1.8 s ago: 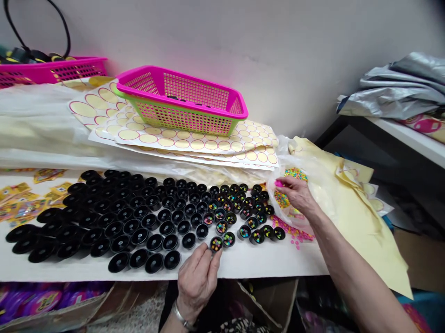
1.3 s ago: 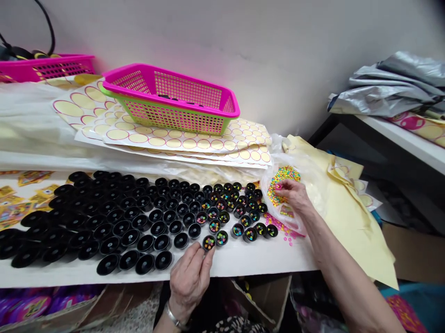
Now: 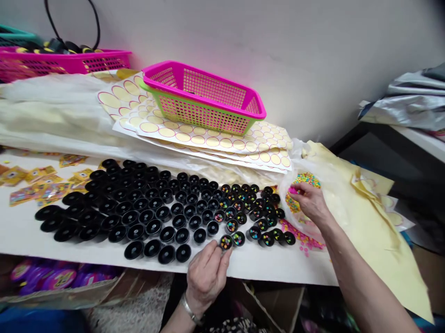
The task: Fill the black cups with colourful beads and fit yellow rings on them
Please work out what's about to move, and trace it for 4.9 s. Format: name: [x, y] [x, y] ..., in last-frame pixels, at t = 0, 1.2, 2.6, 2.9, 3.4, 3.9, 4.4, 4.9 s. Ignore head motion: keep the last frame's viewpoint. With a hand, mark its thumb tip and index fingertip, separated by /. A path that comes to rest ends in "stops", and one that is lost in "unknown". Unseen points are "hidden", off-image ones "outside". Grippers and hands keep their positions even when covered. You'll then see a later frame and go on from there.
small pink scoop cap: [293, 191] [221, 192] [271, 192] [227, 188] [222, 194] [243, 185] [292, 194] [294, 186]
right hand: [291, 192]/[288, 191] [227, 194]/[225, 198] [271, 199]/[269, 192] [226, 192]/[224, 193] [227, 193]/[225, 199] [242, 191]/[240, 186] [297, 200]/[295, 199] [290, 190]/[294, 184]

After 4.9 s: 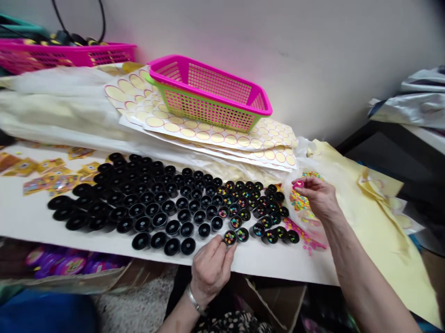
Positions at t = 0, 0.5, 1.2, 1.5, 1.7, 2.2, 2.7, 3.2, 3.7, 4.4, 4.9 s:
small pink scoop cap: [298, 184] [258, 177] [300, 190] [294, 185] [239, 181] [219, 183] [265, 179] [300, 195] [272, 199] [216, 199] [304, 200]
right hand: [294, 188]/[298, 183] [257, 181]/[260, 175] [294, 191]/[303, 183] [288, 187]/[294, 182] [239, 186]/[237, 179] [223, 184]/[221, 188] [262, 183]/[259, 176] [299, 200]/[298, 198] [270, 206]/[269, 199] [226, 200]/[221, 203] [306, 203]/[302, 204]

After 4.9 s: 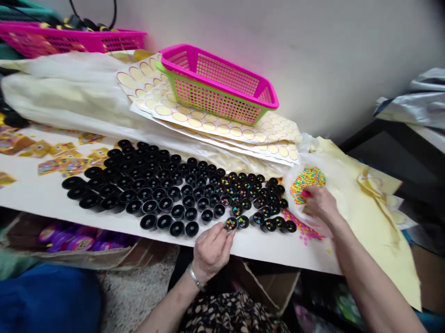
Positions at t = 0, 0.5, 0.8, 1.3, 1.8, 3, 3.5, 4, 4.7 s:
small pink scoop cap: [305, 194] [301, 190] [254, 178] [214, 174] [221, 178] [303, 189] [254, 166] [215, 167] [285, 175]
right hand: [307, 197]/[303, 198] [300, 194]/[302, 188] [253, 183]/[251, 177] [216, 180]/[212, 177] [225, 178]/[221, 183] [299, 193]/[300, 189] [253, 172]/[255, 164] [220, 168]/[215, 173] [286, 177]/[285, 169]

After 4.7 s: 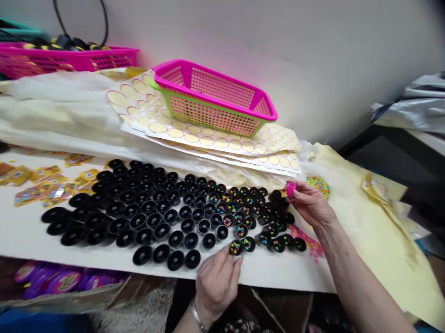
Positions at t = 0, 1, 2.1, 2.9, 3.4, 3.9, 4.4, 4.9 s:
small pink scoop cap: [291, 190] [283, 205] [270, 196] [311, 200] [227, 217] [238, 209] [300, 201] [306, 202]
right hand: [292, 193]/[290, 183] [281, 212]/[281, 202] [269, 202]/[266, 194] [308, 205]/[311, 199] [228, 219]/[224, 223] [240, 211]/[236, 214] [298, 207]/[296, 206] [302, 209]/[306, 200]

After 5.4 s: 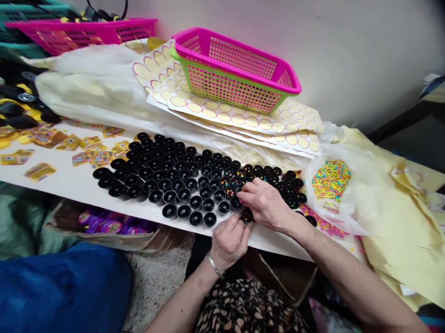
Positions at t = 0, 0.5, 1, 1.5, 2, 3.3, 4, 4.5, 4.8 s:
small pink scoop cap: [241, 200] [288, 184] [318, 181] [322, 186] [319, 185] [325, 187] [281, 188] [262, 185] [251, 183]
left hand: [247, 227]/[247, 227] [248, 226]/[247, 224] [249, 224]/[248, 221] [247, 223]/[247, 221] [249, 225]/[249, 225] [203, 239]/[199, 239] [210, 230]/[206, 227] [211, 227]/[203, 224] [209, 228]/[201, 227]
right hand: [246, 201]/[242, 205] [288, 188]/[283, 183] [314, 185]/[315, 183] [321, 187]/[318, 187] [316, 190]/[319, 181] [319, 186]/[318, 185] [281, 195]/[280, 182] [229, 196]/[228, 201] [252, 185]/[246, 185]

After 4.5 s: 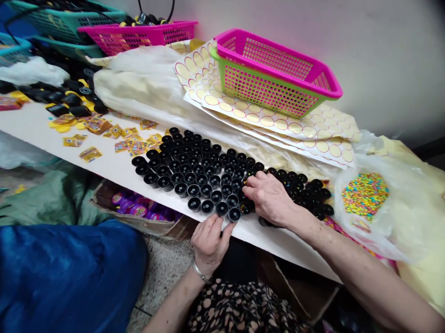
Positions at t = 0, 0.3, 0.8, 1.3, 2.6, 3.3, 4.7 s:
small pink scoop cap: [290, 189] [278, 185] [348, 197] [332, 190] hidden [253, 176] [302, 187]
right hand: [253, 195]/[251, 200] [280, 188]/[272, 186] [344, 201]/[341, 200] [326, 197]/[324, 187] [245, 183]/[242, 188] [256, 178]/[251, 183] [303, 193]/[299, 187]

